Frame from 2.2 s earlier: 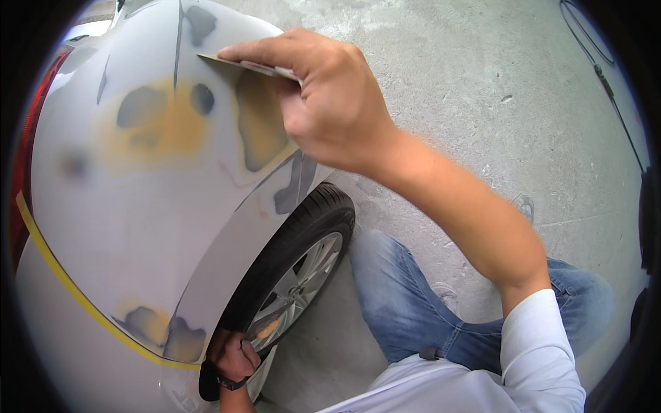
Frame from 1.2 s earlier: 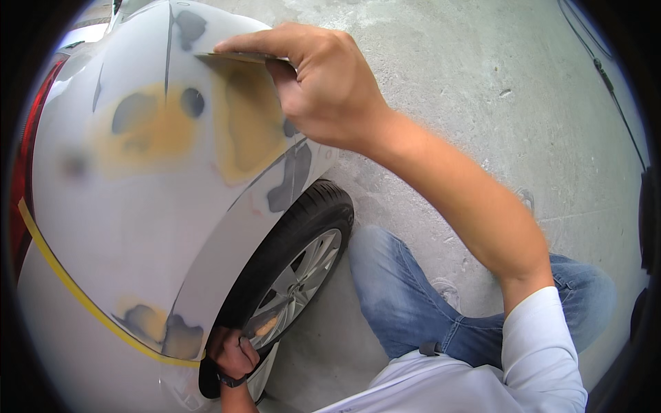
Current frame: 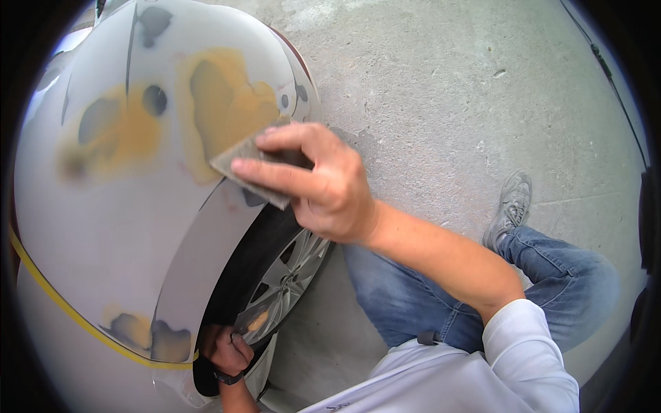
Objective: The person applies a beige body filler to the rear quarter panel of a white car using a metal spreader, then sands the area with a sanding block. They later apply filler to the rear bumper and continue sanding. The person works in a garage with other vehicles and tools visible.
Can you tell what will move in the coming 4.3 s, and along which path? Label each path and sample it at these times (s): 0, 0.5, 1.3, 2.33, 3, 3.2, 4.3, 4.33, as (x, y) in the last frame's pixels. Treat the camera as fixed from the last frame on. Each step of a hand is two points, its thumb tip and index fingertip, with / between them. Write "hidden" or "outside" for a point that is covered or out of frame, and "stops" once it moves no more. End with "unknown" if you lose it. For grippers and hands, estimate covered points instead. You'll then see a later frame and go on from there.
grey metal filler spreader: (260, 167) (267, 187) (248, 170) (347, 213) (281, 92) (299, 98) (282, 190) (271, 187)
dark steel plate with beige filler: (254, 323) (254, 322) (253, 323) (301, 258) (313, 293) (313, 284) (233, 309) (230, 308)
left hand: (233, 333)/(229, 327) (234, 331)/(230, 327) (229, 334)/(226, 328) (292, 278)/(305, 257) (306, 297)/(316, 281) (303, 291)/(318, 276) (219, 324)/(214, 318) (214, 323)/(209, 318)
right hand: (282, 169)/(238, 163) (298, 168)/(237, 158) (281, 184)/(226, 183) (374, 232)/(341, 250) (304, 105)/(271, 109) (310, 121)/(281, 127) (332, 203)/(288, 197) (319, 195)/(273, 191)

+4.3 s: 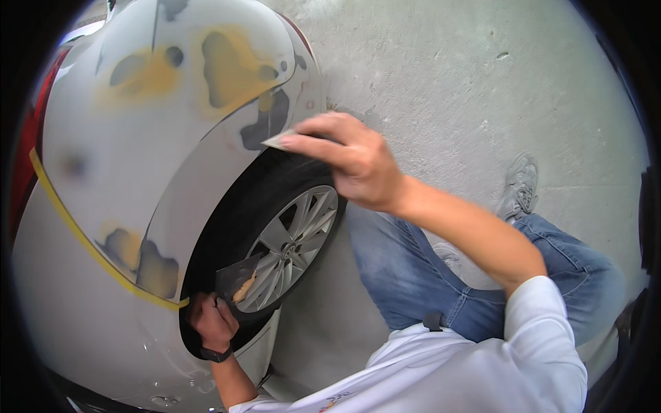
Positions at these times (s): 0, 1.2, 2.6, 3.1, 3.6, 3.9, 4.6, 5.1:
grey metal filler spreader: (291, 142) (315, 155) (283, 125) (294, 154) (307, 155) (298, 122) (283, 109) (301, 160)
dark steel plate with beige filler: (239, 281) (255, 297) (256, 302) (251, 300) stops
left hand: (221, 297)/(216, 291) (232, 311)/(221, 300) (232, 314)/(223, 305) (229, 312)/(224, 306) (228, 311)/(221, 304) stops
right hand: (339, 154)/(295, 143) (328, 175)/(293, 158) (297, 144)/(263, 126) (300, 186)/(276, 172) (310, 169)/(284, 158) (311, 139)/(282, 125) (297, 127)/(262, 116) (313, 181)/(283, 169)

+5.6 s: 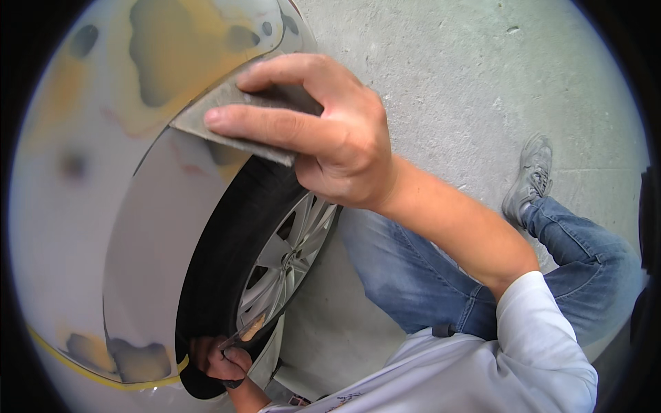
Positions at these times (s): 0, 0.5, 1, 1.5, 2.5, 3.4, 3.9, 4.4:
grey metal filler spreader: (248, 114) (329, 138) (280, 235) (523, 129) (489, 188) (424, 121) (262, 113) (267, 102)
dark steel plate with beige filler: (248, 329) (237, 318) (329, 266) (405, 219) (413, 97) (330, 263) (248, 283) (252, 287)
left hand: (227, 348)/(218, 339) (222, 338)/(215, 332) (315, 285)/(328, 268) (380, 262)/(410, 216) (380, 144)/(407, 109) (297, 289)/(296, 285) (228, 297)/(226, 293) (230, 301)/(228, 296)
right hand: (270, 134)/(222, 130) (352, 146)/(312, 132) (365, 236)/(285, 255) (561, 196)/(520, 219) (523, 255)/(482, 286) (447, 128)/(403, 124) (286, 123)/(251, 104) (285, 110)/(250, 89)

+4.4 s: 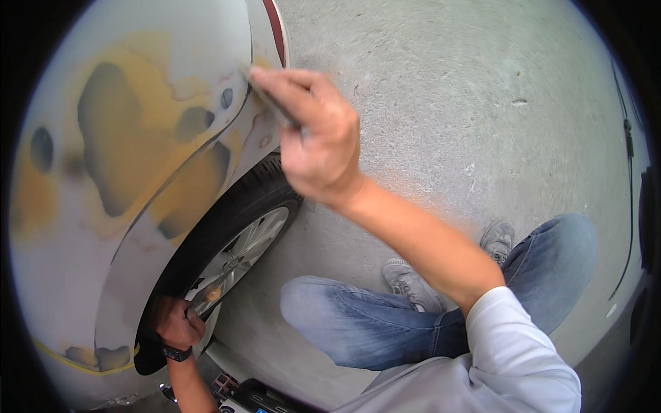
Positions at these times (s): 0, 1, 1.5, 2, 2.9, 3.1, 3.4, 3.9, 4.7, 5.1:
grey metal filler spreader: (274, 99) (309, 100) (270, 131) (286, 54) (293, 136) (284, 52) (282, 87) (327, 110) (337, 209) (289, 26)
dark steel plate with beige filler: (210, 294) (208, 295) (208, 299) (207, 298) (207, 301) (206, 300) (208, 302) (231, 286) (283, 248) (323, 246)
left hand: (184, 306)/(183, 301) (183, 309)/(182, 303) (184, 311)/(181, 302) (184, 311)/(180, 301) (184, 311)/(183, 307) (184, 311)/(183, 307) (185, 315)/(181, 304) (184, 309)/(183, 306) (278, 268)/(289, 245) (315, 258)/(328, 239)
right hand: (289, 113)/(261, 79) (313, 117)/(285, 84) (278, 134)/(259, 106) (304, 69)/(273, 42) (302, 138)/(276, 108) (302, 65)/(273, 40) (291, 99)/(265, 67) (326, 129)/(307, 96) (368, 241)/(333, 241) (308, 47)/(286, 29)

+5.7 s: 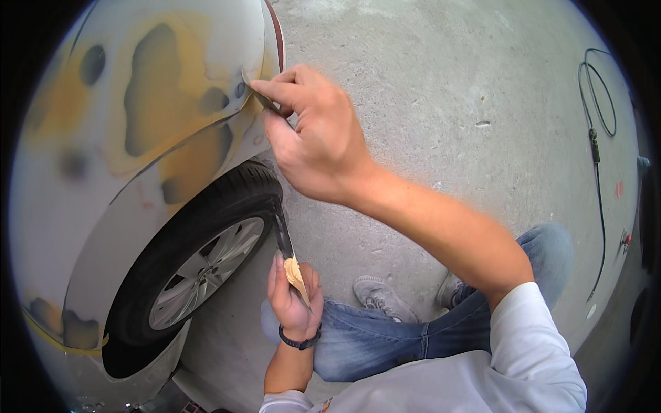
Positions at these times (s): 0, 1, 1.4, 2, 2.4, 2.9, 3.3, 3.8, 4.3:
grey metal filler spreader: (264, 98) (324, 109) (271, 58) (261, 218) (321, 94) (285, 59) (283, 135) (363, 158) hidden
dark steel plate with beige filler: (289, 256) (267, 245) (270, 251) (274, 273) (261, 251) (267, 250) (257, 261) (311, 254) hidden
left hand: (282, 262)/(293, 244) (265, 257)/(272, 241) (267, 260)/(274, 242) (266, 260)/(273, 244) (266, 262)/(269, 246) (266, 259)/(275, 246) (260, 270)/(267, 254) (286, 270)/(304, 257) unknown
right hand: (270, 113)/(255, 89) (334, 127)/(303, 110) (285, 72)/(265, 55) (296, 243)/(261, 231) (320, 110)/(297, 91) (294, 64)/(277, 51) (286, 144)/(275, 121) (363, 150)/(357, 126) unknown

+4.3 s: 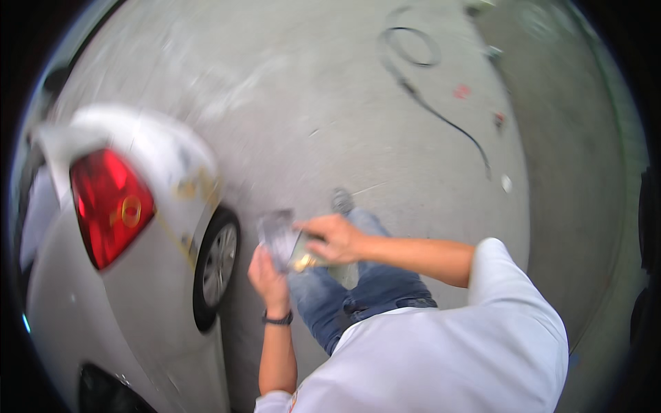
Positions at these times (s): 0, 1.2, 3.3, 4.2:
grey metal filler spreader: (308, 244) (514, 373) outside outside
dark steel plate with beige filler: (281, 241) (520, 367) outside outside
left hand: (261, 249)/(270, 241) (520, 366)/(517, 370) outside outside
right hand: (310, 247)/(295, 226) (513, 375)/(517, 369) outside outside

